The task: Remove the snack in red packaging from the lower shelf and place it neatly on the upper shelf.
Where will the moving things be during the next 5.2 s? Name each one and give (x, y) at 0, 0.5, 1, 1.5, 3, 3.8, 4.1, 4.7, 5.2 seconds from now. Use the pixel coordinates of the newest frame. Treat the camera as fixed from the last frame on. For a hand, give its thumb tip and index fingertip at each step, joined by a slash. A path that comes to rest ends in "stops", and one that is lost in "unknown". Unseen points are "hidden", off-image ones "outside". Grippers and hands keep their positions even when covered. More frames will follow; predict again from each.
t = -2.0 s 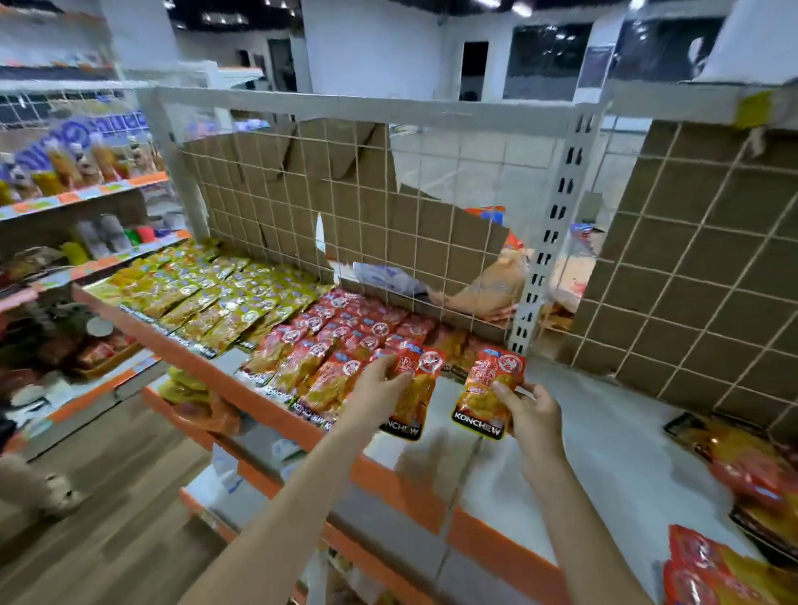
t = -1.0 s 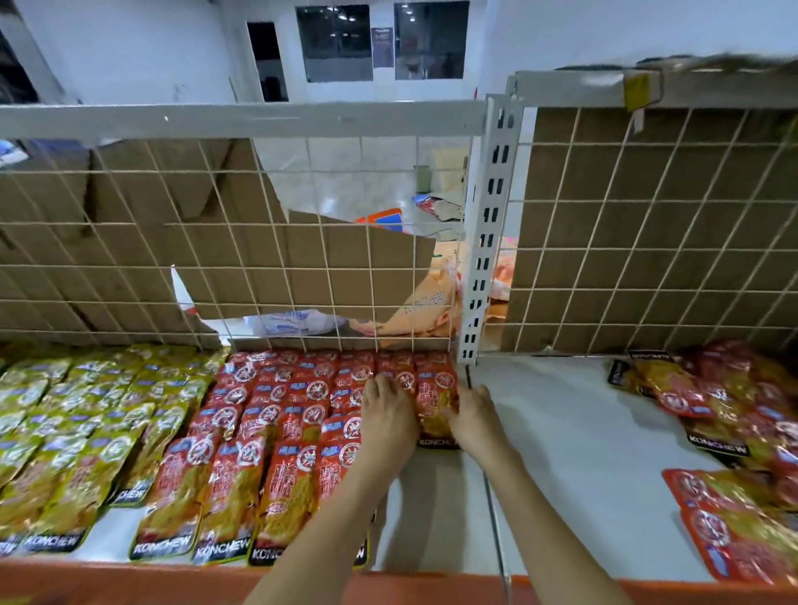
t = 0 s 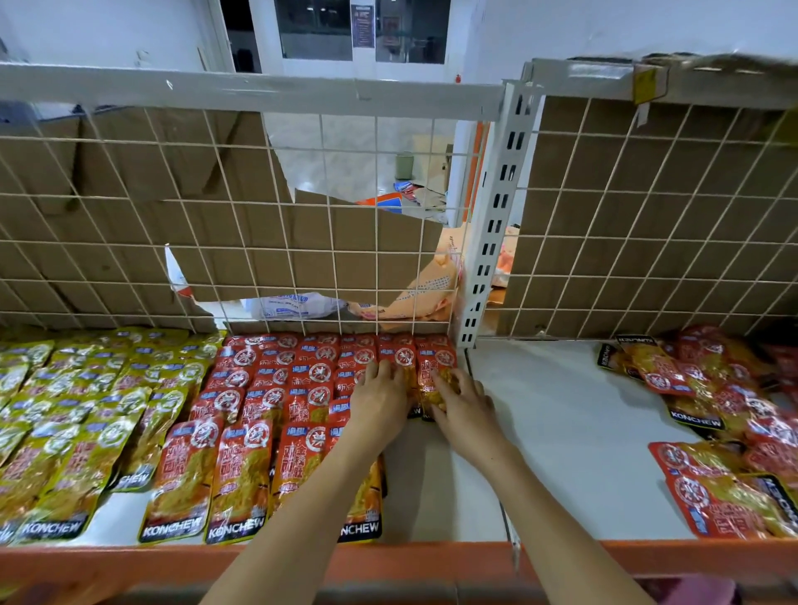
red Konchew snack packet: hidden hidden hidden hidden (783, 334) outside outside outside outside
red Konchew snack packet: hidden hidden hidden hidden (776, 331) outside (783, 452) outside (472, 540)
left hand: (411, 389)/(400, 359) (427, 391)/(420, 366) (687, 571)/(660, 533) outside (746, 339)/(720, 329) (761, 379)/(752, 380) (739, 487)/(748, 490) outside outside
right hand: (429, 400)/(432, 364) (474, 399)/(483, 381) outside outside (772, 332)/(783, 324) outside (788, 450)/(769, 435) outside (481, 540)/(472, 514)

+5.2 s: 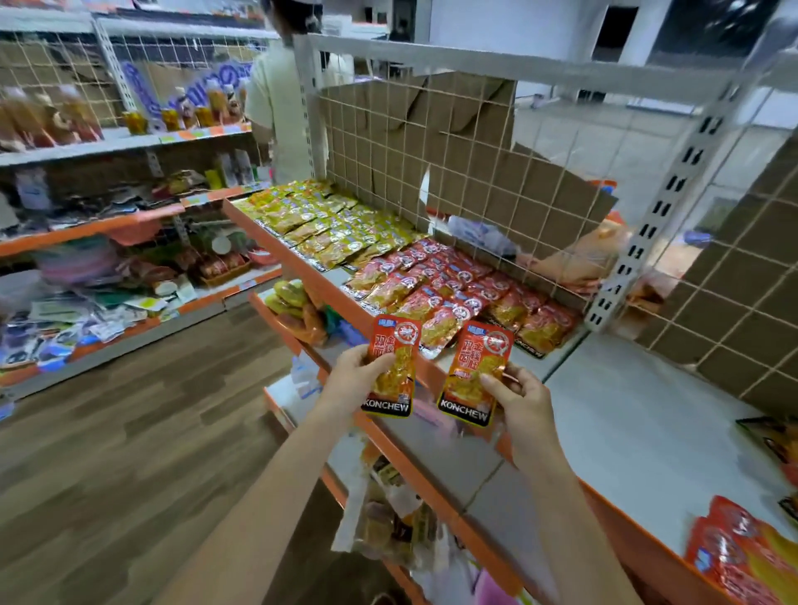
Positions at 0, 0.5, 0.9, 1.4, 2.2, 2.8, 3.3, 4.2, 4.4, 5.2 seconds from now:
red Konchew snack packet: (391, 365) (503, 325) (505, 326) (509, 330) (509, 323) (507, 311) (501, 321) stops
red Konchew snack packet: (475, 373) (540, 347) (533, 346) (530, 343) (531, 338) stops
left hand: (396, 353)/(397, 356) (500, 305)/(498, 284) (502, 325)/(506, 292) (491, 356)/(488, 326) (513, 331)/(522, 305) (514, 331)/(522, 315) (588, 530)/(589, 511) outside outside outside
right hand: (480, 377)/(486, 363) (542, 350)/(561, 341) (532, 343)/(559, 336) (517, 344)/(545, 330) (526, 338)/(550, 325) (538, 352)/(563, 349) outside outside outside outside

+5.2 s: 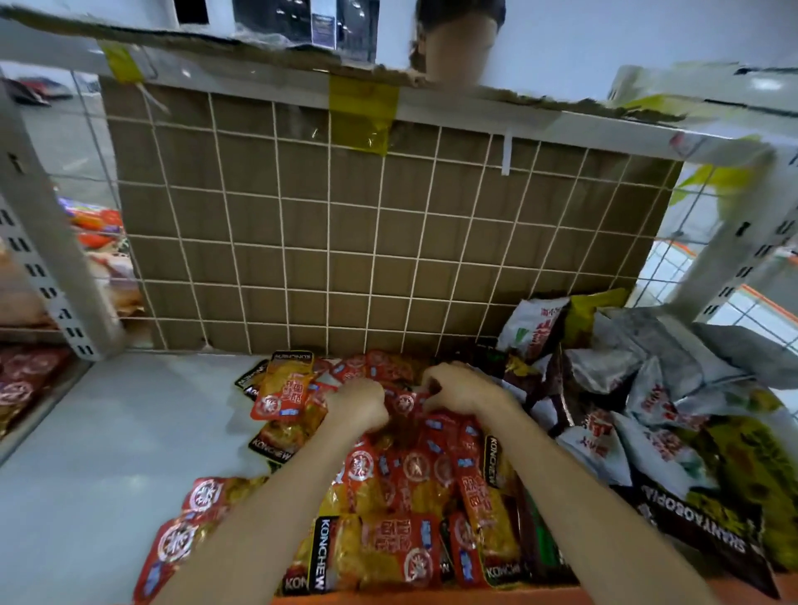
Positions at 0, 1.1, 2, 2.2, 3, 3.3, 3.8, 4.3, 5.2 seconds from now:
red Konchew snack packet: (372, 402) (359, 343) outside outside outside outside outside outside outside
red Konchew snack packet: (409, 402) (423, 366) (232, 567) outside outside outside outside outside outside
left hand: (387, 414)/(374, 404) (367, 330)/(346, 319) outside outside outside outside outside outside outside
right hand: (420, 405)/(424, 398) (431, 355)/(435, 352) (217, 535)/(218, 548) outside outside outside outside/(7, 410) outside outside

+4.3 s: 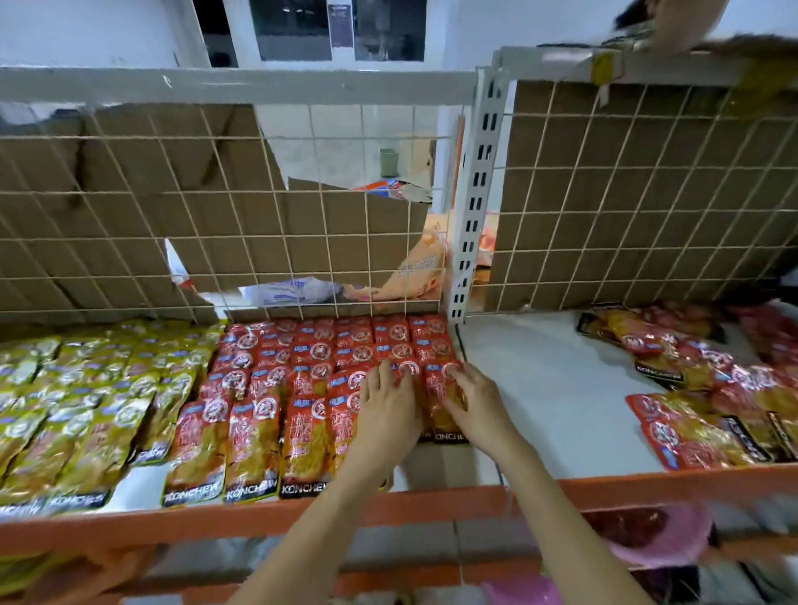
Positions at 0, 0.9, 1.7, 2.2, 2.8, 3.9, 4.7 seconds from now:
red Konchew snack packet: hidden hidden hidden hidden (709, 343) (645, 325) (631, 328)
red Konchew snack packet: hidden hidden hidden hidden (787, 335) (680, 328) (690, 327)
left hand: (413, 392)/(404, 356) (421, 409)/(410, 370) (457, 448)/(447, 410) (737, 593)/(705, 546) outside/(766, 378) (649, 335)/(628, 312) (621, 347)/(615, 352)
right hand: (440, 399)/(442, 369) (437, 410)/(439, 374) (542, 445)/(547, 413) outside outside (685, 318)/(677, 312) (691, 332)/(690, 309)

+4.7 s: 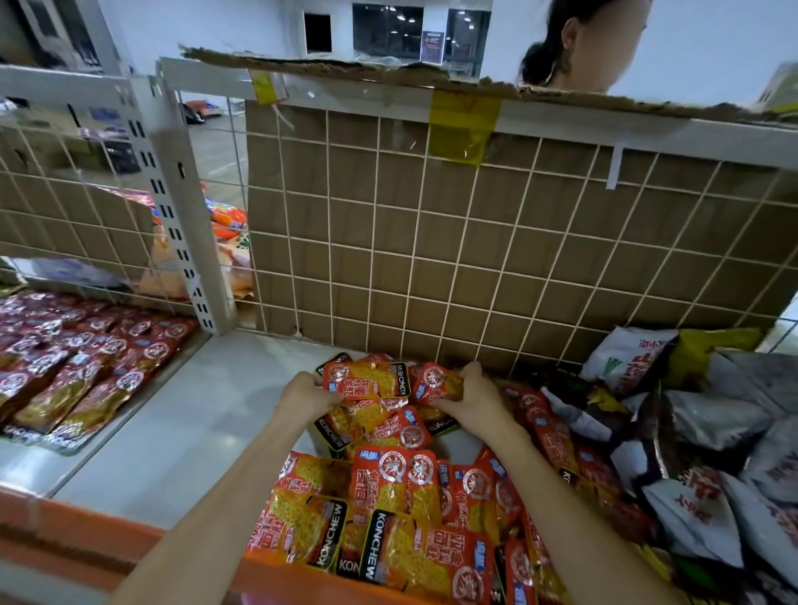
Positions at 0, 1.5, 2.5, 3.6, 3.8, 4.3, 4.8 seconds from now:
red Konchew snack packet: (365, 379) (372, 451) outside (35, 425) (43, 428) (18, 427) (4, 423)
red Konchew snack packet: (435, 394) (482, 488) outside (80, 431) (71, 433) (61, 433) (61, 435)
left hand: (343, 396)/(331, 400) (381, 436)/(386, 422) outside (32, 418)/(43, 368) (34, 453)/(48, 406) (11, 442)/(59, 418) (21, 438)/(61, 389)
right hand: (430, 400)/(456, 375) (478, 478)/(482, 463) outside (72, 430)/(122, 376) (61, 430)/(102, 381) (46, 441)/(80, 390) (48, 444)/(77, 396)

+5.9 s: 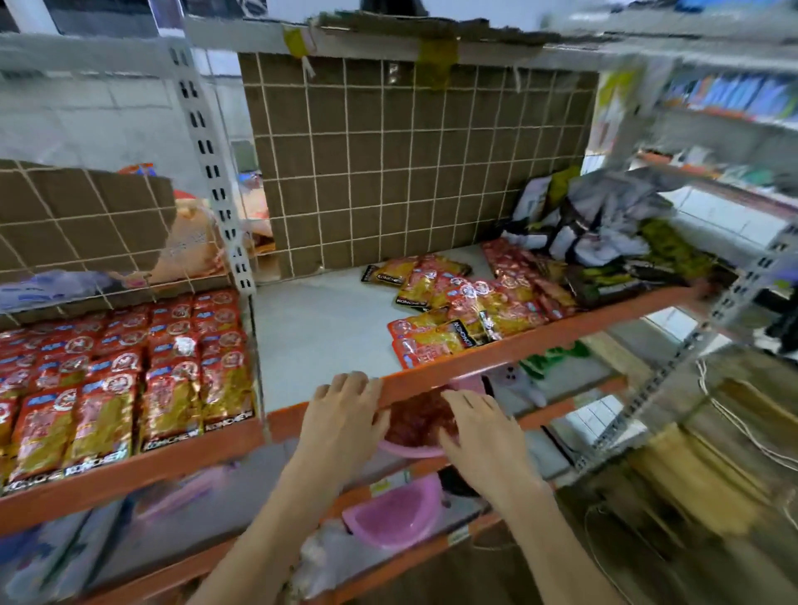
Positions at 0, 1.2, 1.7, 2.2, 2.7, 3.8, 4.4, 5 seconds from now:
red Konchew snack packet: (391, 271) (401, 271) (399, 272) (399, 253) (293, 302) (281, 302) stops
red Konchew snack packet: (443, 266) (447, 254) (438, 259) (449, 226) (344, 286) (316, 290) stops
left hand: (383, 418)/(373, 408) (408, 258)/(393, 268) (409, 270)/(389, 268) (405, 249)/(393, 245) (296, 288)/(287, 286) (296, 304)/(290, 287) (305, 284)/(298, 274) (405, 286)/(397, 280)
right hand: (436, 416)/(438, 383) (450, 254)/(453, 252) (436, 270)/(438, 270) (447, 229)/(449, 226) (343, 284)/(344, 267) (309, 287)/(314, 280) (338, 277)/(340, 274) (414, 289)/(444, 269)

